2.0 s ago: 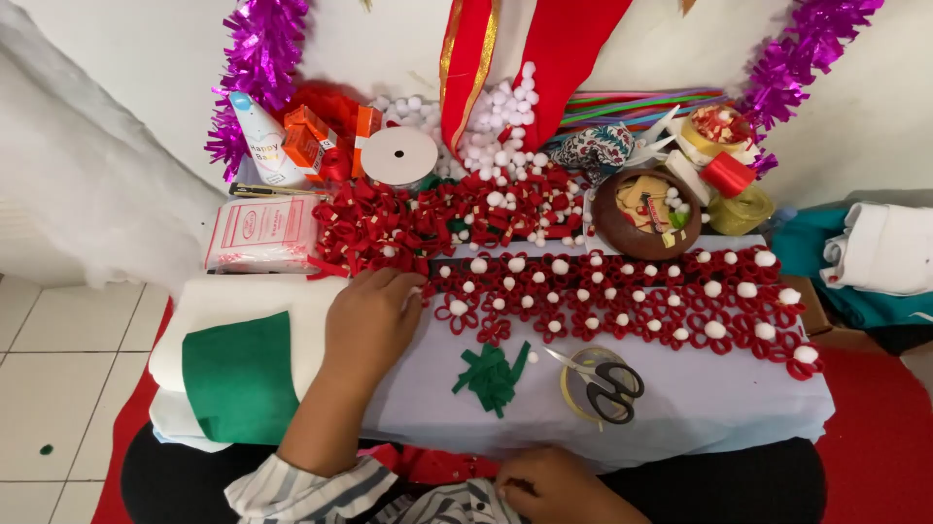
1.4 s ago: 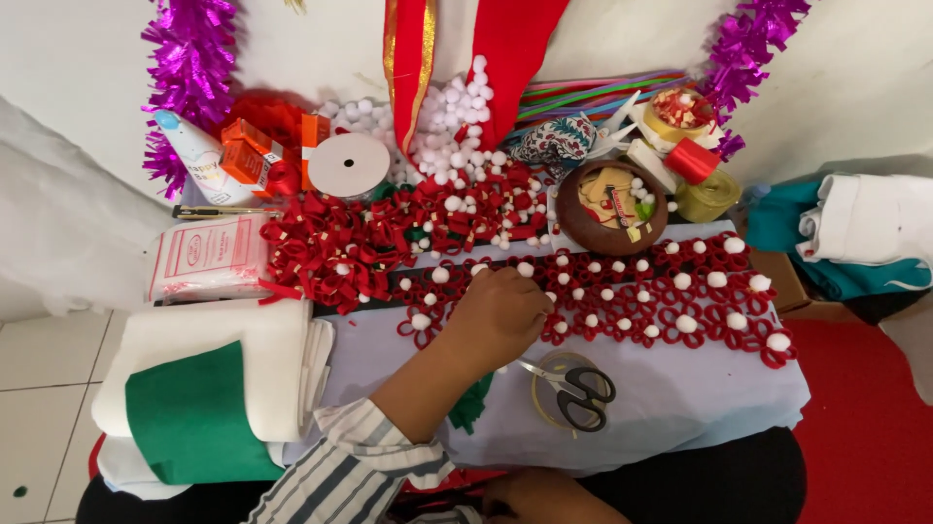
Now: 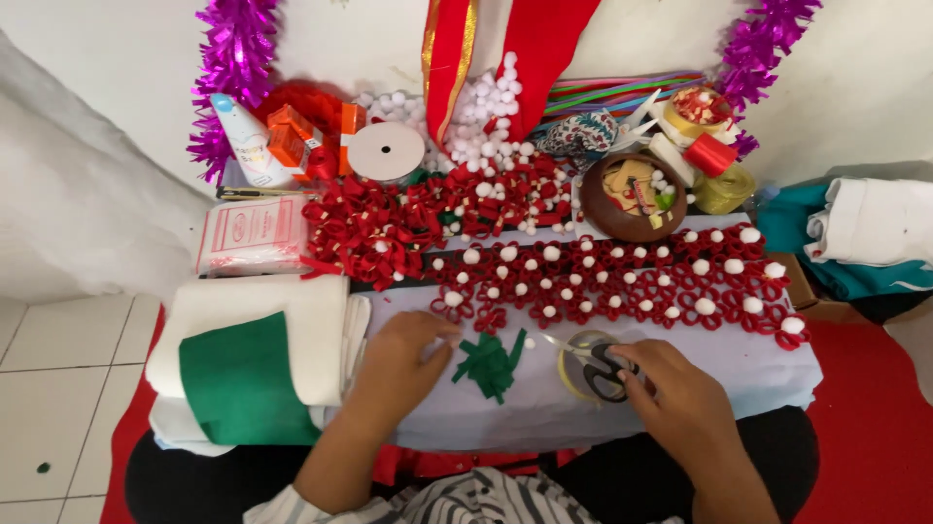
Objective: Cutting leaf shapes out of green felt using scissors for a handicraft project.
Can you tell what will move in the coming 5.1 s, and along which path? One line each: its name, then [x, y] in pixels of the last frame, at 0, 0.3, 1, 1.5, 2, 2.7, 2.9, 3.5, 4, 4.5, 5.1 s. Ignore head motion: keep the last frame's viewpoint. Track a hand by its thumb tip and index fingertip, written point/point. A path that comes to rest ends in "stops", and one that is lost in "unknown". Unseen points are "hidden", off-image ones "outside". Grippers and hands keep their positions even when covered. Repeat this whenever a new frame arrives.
black-handled scissors: [598, 361] [595, 363] [598, 367] [594, 373] [646, 356] [648, 349] stops
bunch of green felt strips: [490, 365] [495, 363] [501, 346] [405, 320] [405, 324] [404, 342] stops
small red felt loop: hidden hidden hidden [461, 353] [461, 353] hidden hidden hidden [489, 329] [496, 331] hidden
left hand: [449, 347]/[457, 331] [499, 373]/[484, 338] [494, 366]/[494, 357] [398, 332]/[396, 321] [421, 346]/[420, 323] [487, 352]/[485, 344] [489, 349]/[486, 336] [488, 342]/[488, 337] [495, 340]/[488, 331] [499, 337]/[487, 336] [491, 345]/[478, 331]
right hand: [629, 383]/[618, 353] [614, 386]/[605, 344] [606, 389]/[603, 350] [608, 395]/[602, 353] [645, 376]/[664, 343] [643, 368]/[662, 340] stops

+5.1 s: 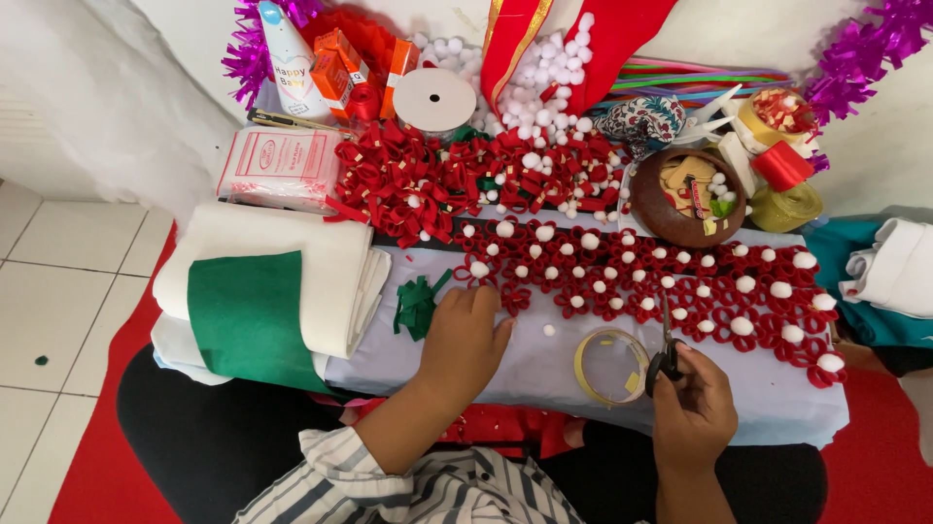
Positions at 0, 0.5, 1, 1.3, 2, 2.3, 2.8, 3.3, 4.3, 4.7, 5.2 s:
black-handled scissors: [666, 352] [662, 351] [678, 361] [693, 361] [674, 394] [584, 433] [596, 412] [578, 428] [555, 406] [574, 418] [490, 372]
large green felt sheet: [248, 319] [248, 319] [248, 319] [251, 316] [261, 365] [462, 449] [507, 405] [507, 404] [505, 442] [513, 442] [464, 414]
left hand: [508, 324]/[498, 307] [510, 322]/[501, 308] [362, 281]/[348, 256] [249, 282]/[169, 258] [229, 331]/[265, 303] [451, 445]/[493, 411] [449, 421]/[468, 399] [466, 400]/[497, 394] [460, 442]/[493, 429] [470, 432]/[479, 428] [461, 408]/[453, 390]
right hand: [655, 371]/[682, 347] [652, 371]/[677, 346] [668, 376]/[708, 355] [677, 370]/[724, 354] [639, 399]/[694, 380] [527, 469]/[589, 379] [543, 415]/[603, 368] [539, 422]/[596, 383] [525, 410]/[561, 380] [543, 415]/[584, 381] [468, 372]/[497, 329]

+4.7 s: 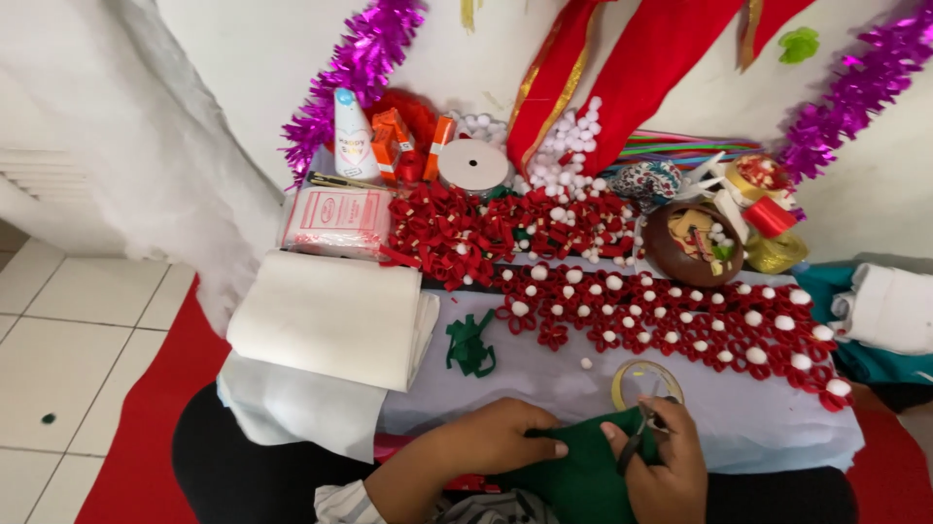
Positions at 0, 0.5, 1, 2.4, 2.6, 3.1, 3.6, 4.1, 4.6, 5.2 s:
black-handled scissors: [637, 435] [569, 392] [608, 365] [607, 424] [590, 439] [556, 463] [552, 461] [550, 459] stops
large green felt sheet: [580, 466] [544, 436] [553, 396] [541, 383] [525, 390] [497, 389] [502, 386] stops
left hand: [552, 452]/[554, 450] [547, 426]/[531, 412] [522, 372]/[521, 357] [506, 362]/[507, 349] [490, 366]/[493, 352] [466, 370]/[471, 358] [470, 373]/[473, 361] [470, 373]/[474, 360] [469, 372]/[472, 359] [477, 378]/[478, 364]
right hand: [607, 435]/[641, 400] [547, 393]/[572, 352] [583, 383]/[593, 338] [597, 453]/[585, 412] [594, 482]/[570, 438] [547, 502]/[543, 466] [547, 499]/[540, 465] [543, 498]/[535, 461] [541, 497]/[532, 462] [534, 498]/[529, 459]

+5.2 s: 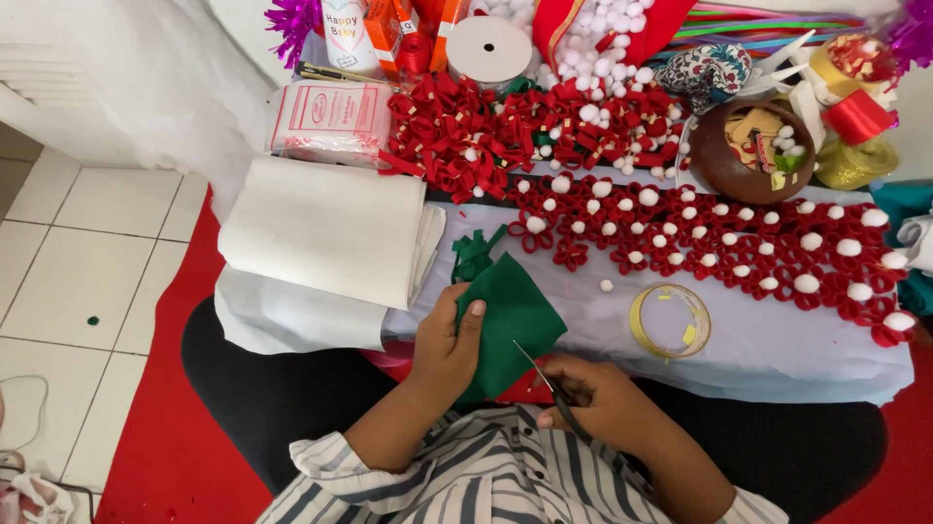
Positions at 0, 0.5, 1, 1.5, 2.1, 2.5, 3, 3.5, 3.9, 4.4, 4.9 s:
black-handled scissors: [554, 387] [548, 384] [553, 384] [652, 402] [608, 344] [629, 361] [620, 364] [607, 355] stops
large green felt sheet: [510, 319] [516, 324] [513, 323] [513, 348] [494, 342] [543, 328] [574, 329] [576, 324] [572, 323] [575, 322] [563, 326]
left hand: [479, 307]/[482, 292] [485, 312]/[488, 295] [484, 313]/[486, 292] [496, 353]/[513, 336] [452, 354]/[500, 321] [522, 359]/[537, 301] [546, 362]/[565, 310] [542, 348]/[557, 302] [544, 345]/[559, 300] [538, 345]/[554, 298] [525, 347]/[545, 303]
right hand: [537, 427]/[537, 387] [533, 422]/[530, 380] [540, 421]/[532, 381] [630, 434]/[607, 370] [617, 397]/[593, 344] [638, 405]/[615, 370] [634, 403]/[606, 372] [610, 397]/[578, 356] [606, 402]/[573, 359] [603, 394]/[575, 354] [608, 398]/[581, 358]

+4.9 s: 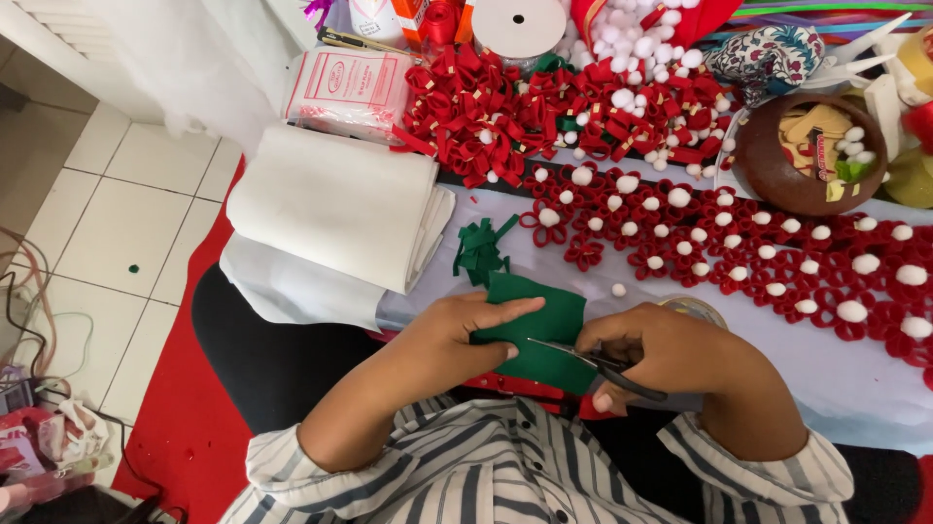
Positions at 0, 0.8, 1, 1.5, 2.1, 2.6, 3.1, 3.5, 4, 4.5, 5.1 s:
black-handled scissors: [599, 364] [601, 358] [602, 361] [594, 362] [583, 359] [678, 337] [665, 296] [660, 268] [690, 253] [677, 263] [670, 267]
large green felt sheet: [536, 332] [550, 335] [547, 336] [556, 358] [555, 359] [400, 328] [331, 296] stops
small green felt rectangle: hidden hidden hidden hidden hidden [385, 197] [316, 72] [543, 246] [588, 258] [577, 296] [572, 405]
left hand: [506, 346]/[534, 302] [526, 343]/[556, 296] [526, 342]/[555, 293] [546, 356]/[578, 300] [545, 355]/[576, 299] [349, 290]/[367, 188] [317, 122]/[308, 67] [514, 262]/[482, 165] [525, 264]/[534, 194] [547, 305]/[561, 229] [547, 383]/[581, 397]
right hand: [595, 410]/[575, 362] [596, 396]/[576, 348] [596, 403]/[578, 355] [583, 402]/[565, 356] [576, 390]/[564, 351] [666, 384]/[638, 343] [649, 334]/[629, 280] [616, 289]/[632, 243] [642, 259]/[671, 233] [629, 269]/[653, 240] [628, 296]/[640, 226]

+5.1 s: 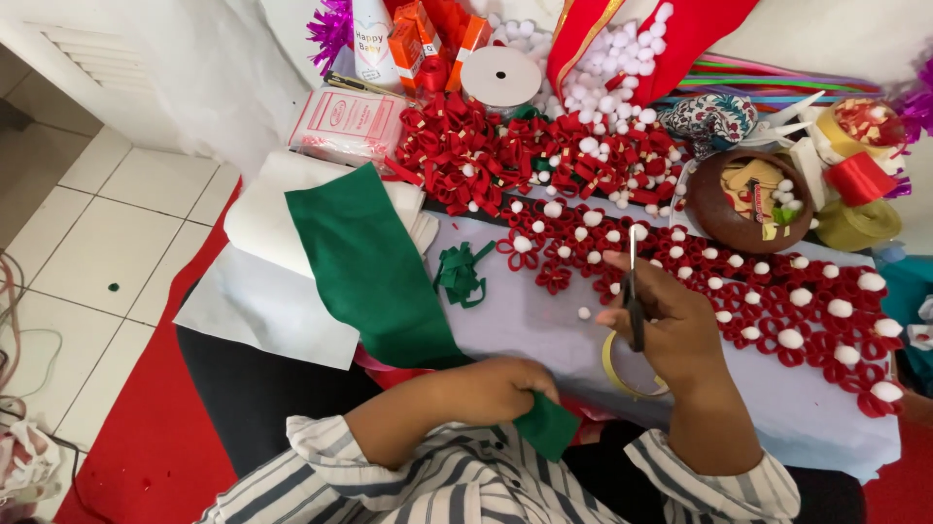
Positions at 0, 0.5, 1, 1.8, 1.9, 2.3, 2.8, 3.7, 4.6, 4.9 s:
black-handled scissors: [633, 298] [618, 304] [586, 325] [582, 327] [590, 326] [594, 326] [593, 338] [608, 321] [600, 319] [593, 321]
small green felt rectangle: [545, 425] hidden hidden [507, 361] [505, 364] [502, 350] [497, 341] [461, 282] [521, 304] [513, 304]
thin green felt strip: hidden hidden [512, 300] [536, 312] [542, 311] [537, 317] [551, 321] hidden hidden hidden
left hand: [523, 404]/[554, 419] [462, 288]/[477, 279] [491, 308]/[492, 303] [527, 327]/[531, 302] [525, 334]/[526, 297] [529, 320]/[532, 312] [531, 325]/[532, 317] [476, 287]/[474, 255] [502, 353]/[514, 254] [519, 341]/[514, 273]
right hand: [597, 322]/[608, 262] [587, 319]/[594, 276] [559, 326]/[570, 289] [551, 317]/[563, 299] [555, 316]/[569, 299] [552, 319]/[570, 304] [553, 322]/[569, 306] [570, 338]/[581, 281] [555, 343]/[567, 303] [546, 340]/[559, 309]

